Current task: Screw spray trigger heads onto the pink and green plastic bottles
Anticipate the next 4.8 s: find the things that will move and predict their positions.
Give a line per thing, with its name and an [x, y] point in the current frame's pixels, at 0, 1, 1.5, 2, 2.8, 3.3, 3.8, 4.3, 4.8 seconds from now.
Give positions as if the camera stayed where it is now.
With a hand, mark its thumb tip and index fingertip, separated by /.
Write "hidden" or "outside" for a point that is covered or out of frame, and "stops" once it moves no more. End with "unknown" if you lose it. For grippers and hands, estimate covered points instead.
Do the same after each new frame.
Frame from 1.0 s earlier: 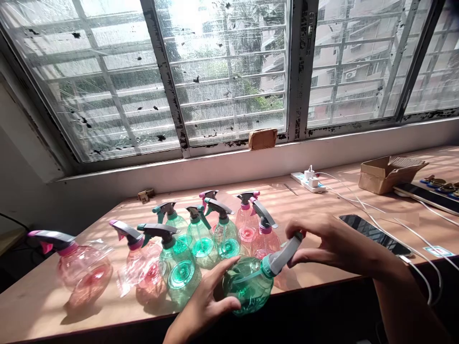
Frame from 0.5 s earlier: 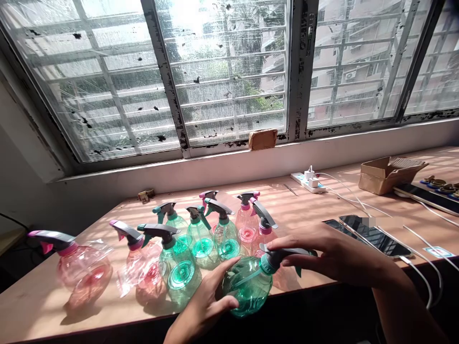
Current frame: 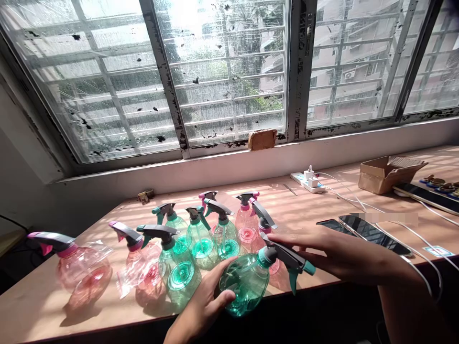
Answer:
grey and teal spray trigger head: [287, 258] [272, 248] [277, 248] [283, 254] [270, 252] [286, 255] [287, 262] [290, 264] [289, 268]
left hand: [233, 292]/[237, 258] [236, 297]/[238, 259] [236, 301]/[238, 260] [235, 301]/[238, 260] [236, 304]/[237, 261] [237, 306]/[239, 261] [237, 306]/[239, 261] [237, 303]/[239, 260] [235, 301]/[238, 260]
right hand: [293, 255]/[264, 238] [285, 263]/[264, 237] [288, 249]/[264, 222] [294, 246]/[280, 232] [297, 280]/[272, 262] [298, 256]/[275, 249] [296, 267]/[289, 262] [291, 264]/[272, 258] [288, 258]/[272, 251]

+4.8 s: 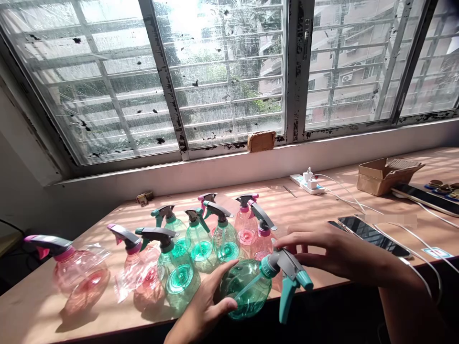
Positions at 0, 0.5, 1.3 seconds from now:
green translucent plastic bottle: [246, 288] [245, 288] [231, 283]
grey and teal spray trigger head: [289, 270] [272, 245] [283, 248]
left hand: [235, 305]/[238, 262] [236, 301]/[238, 262] [215, 299]/[217, 255]
right hand: [288, 261]/[272, 254] [279, 264]/[258, 222] [291, 257]/[277, 235]

